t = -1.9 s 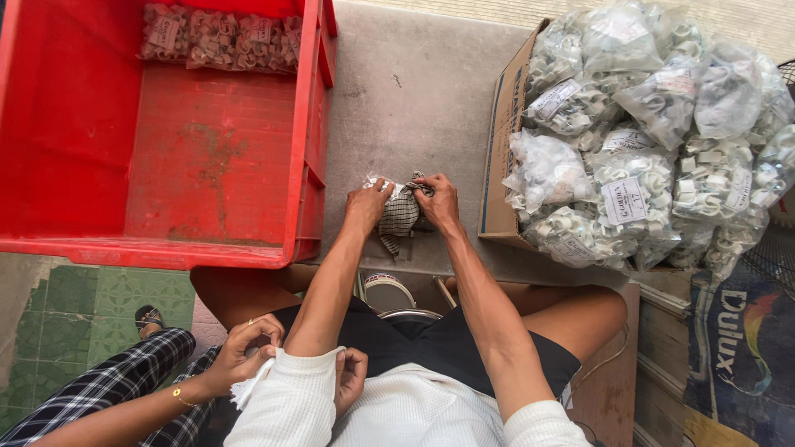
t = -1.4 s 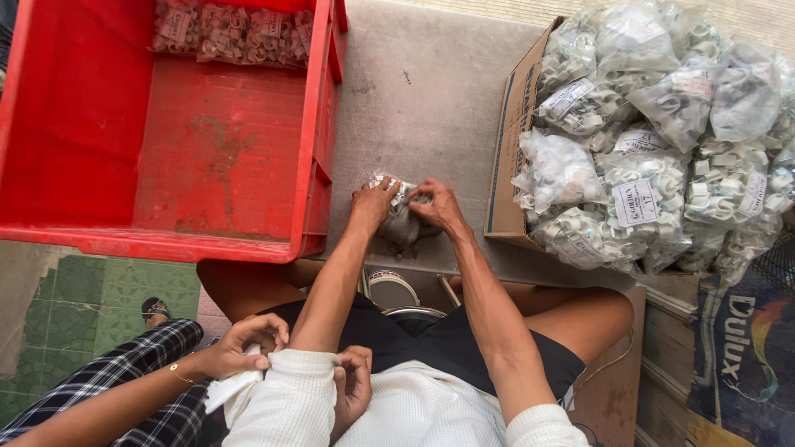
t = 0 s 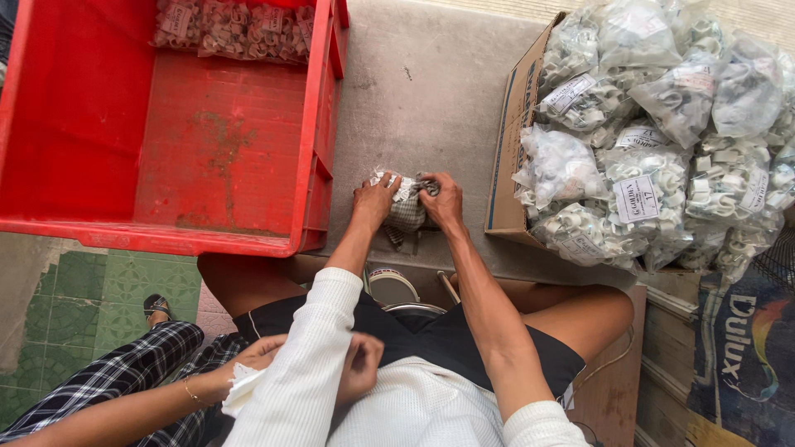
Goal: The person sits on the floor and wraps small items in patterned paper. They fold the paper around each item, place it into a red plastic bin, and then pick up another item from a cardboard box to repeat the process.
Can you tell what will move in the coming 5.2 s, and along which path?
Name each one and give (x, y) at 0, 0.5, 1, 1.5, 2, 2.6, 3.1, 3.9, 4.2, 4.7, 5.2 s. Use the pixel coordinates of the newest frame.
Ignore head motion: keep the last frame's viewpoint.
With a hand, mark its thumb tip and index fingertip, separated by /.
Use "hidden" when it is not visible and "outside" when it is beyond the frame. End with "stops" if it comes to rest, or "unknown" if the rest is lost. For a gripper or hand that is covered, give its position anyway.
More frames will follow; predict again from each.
checkered cloth: (409, 209) (412, 229) (407, 208) (410, 230) (407, 212) (409, 229) (409, 242) (405, 211) (411, 234) (403, 215) (405, 211)
right hand: (421, 190)/(420, 180) (412, 205)/(409, 196) (420, 185)/(418, 173) (411, 210)/(405, 201) (423, 189)/(423, 179) (409, 213)/(407, 202) (408, 220)/(407, 212) (421, 188)/(426, 173) (413, 215)/(407, 201) (417, 195)/(419, 179) (419, 190)/(422, 175)

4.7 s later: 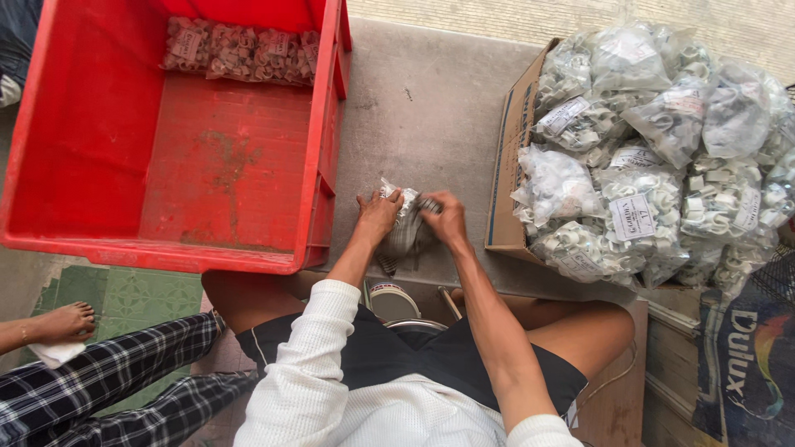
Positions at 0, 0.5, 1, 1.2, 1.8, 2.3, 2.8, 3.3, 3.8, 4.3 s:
small clear bag of white clips: (400, 202) (401, 205) (400, 202) (401, 203) (398, 205) (410, 217) (401, 218) (408, 211) (408, 204) (400, 213)
checkered cloth: (406, 231) (409, 227) (404, 232) (407, 230) (402, 236) (411, 247) (420, 237) (421, 243) (423, 238) (425, 228)
left hand: (388, 214)/(403, 199) (387, 211)/(403, 199) (386, 210)/(403, 199) (386, 212)/(402, 199) (390, 214)/(401, 202) (403, 212)/(405, 193) (401, 242)/(400, 198) (404, 233)/(399, 200) (408, 235)/(405, 210) (405, 219)/(384, 196)
right hand: (420, 211)/(422, 195) (422, 206)/(425, 191) (415, 217)/(419, 203) (413, 216)/(415, 201) (407, 208)/(412, 202) (432, 223)/(439, 218) (404, 200)/(404, 183) (435, 213)/(436, 197) (436, 203)/(435, 192) (430, 194)/(433, 177)

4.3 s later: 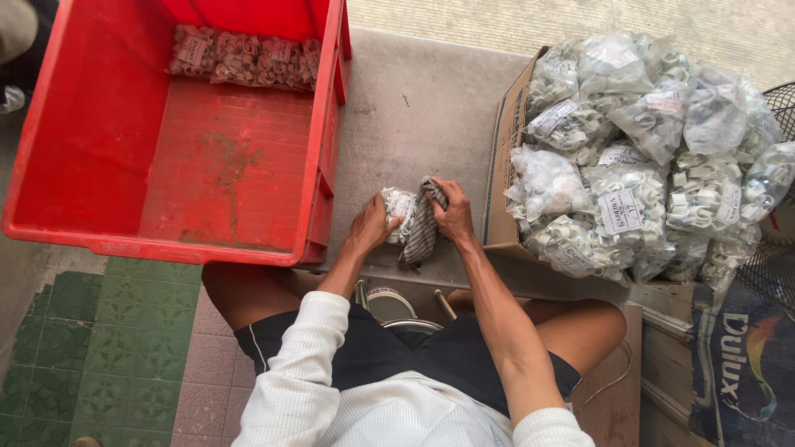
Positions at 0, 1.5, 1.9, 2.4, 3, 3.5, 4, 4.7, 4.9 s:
left hand: (403, 219)/(382, 196) (395, 242)/(397, 198) (395, 248)/(396, 197) (395, 248)/(396, 198) (394, 241)/(397, 200) (393, 251)/(398, 201) (391, 224)/(400, 200) stops
right hand: (427, 193)/(430, 176) (396, 240)/(398, 220) (407, 210)/(409, 192) (406, 203)/(409, 188) (404, 207)/(410, 190) (407, 206)/(414, 190) (405, 212)/(412, 195) (397, 228)/(410, 206) (398, 238)/(406, 217)

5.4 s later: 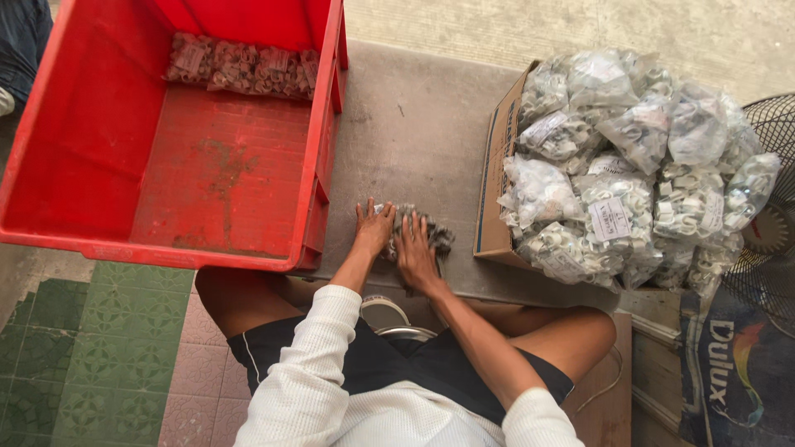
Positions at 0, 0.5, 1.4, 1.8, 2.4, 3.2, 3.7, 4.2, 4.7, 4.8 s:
left hand: (386, 229)/(395, 209) (387, 231)/(395, 210) (385, 232)/(394, 211) (393, 261)/(394, 208) (390, 251)/(391, 210) (389, 261)/(392, 209) (385, 259)/(394, 210) (385, 233)/(397, 218) (385, 247)/(398, 225) (385, 250)/(397, 224)
right hand: (395, 236)/(403, 217) (397, 233)/(404, 215) (400, 231)/(409, 212) (401, 222)/(407, 203) (389, 244)/(405, 221) (394, 231)/(411, 210) (393, 235)/(409, 214) (395, 233)/(414, 215) (394, 240)/(413, 223) (390, 253)/(410, 232)

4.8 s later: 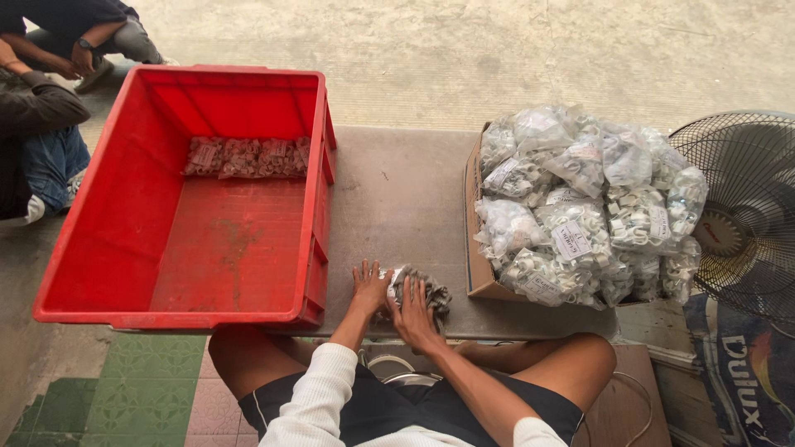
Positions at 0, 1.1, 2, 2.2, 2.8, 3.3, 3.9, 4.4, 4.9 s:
checkered cloth: (424, 294) (425, 300) (421, 314) (426, 296) (424, 295) (425, 292) (423, 305) (432, 289) (427, 287)
left hand: (385, 299)/(393, 274) (388, 288)/(394, 275) (381, 293)/(390, 272) (384, 290)/(395, 276) (388, 287)/(392, 275) (387, 287)/(391, 275) (387, 284)/(391, 274) (395, 319)/(392, 274) (392, 308)/(392, 274)
right hand: (388, 299)/(405, 279) (392, 292)/(408, 278) (387, 319)/(403, 298) (394, 282)/(409, 271) (391, 283)/(409, 271) (392, 279)/(409, 268) (391, 309)/(401, 293) (403, 281)/(406, 266) (399, 273)/(405, 260)

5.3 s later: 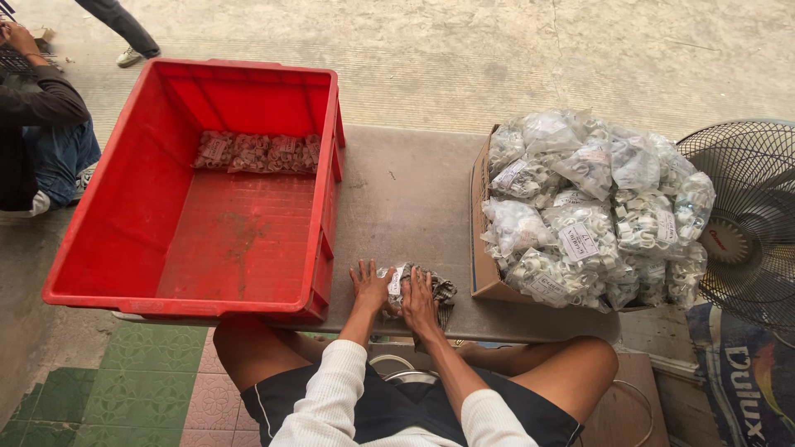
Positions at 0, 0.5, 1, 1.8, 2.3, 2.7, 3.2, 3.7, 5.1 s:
checkered cloth: (430, 292) (431, 294) (427, 291) (429, 287) (429, 283) (428, 275) (437, 284) (443, 293) (440, 285)
left hand: (392, 303)/(394, 271) (393, 311)/(394, 271) (397, 313)/(393, 272) (400, 315)/(389, 271) (394, 296)/(387, 271) (391, 290)/(393, 268) (407, 314)/(389, 270) (409, 313)/(389, 270) (409, 302)/(400, 272)
right hand: (404, 283)/(411, 269) (403, 282)/(409, 269) (402, 290)/(404, 270) (402, 297)/(405, 279) (400, 296)/(405, 275) (394, 264)/(400, 252) (403, 279)/(411, 264) (411, 304)/(421, 285) (422, 274)/(425, 266)

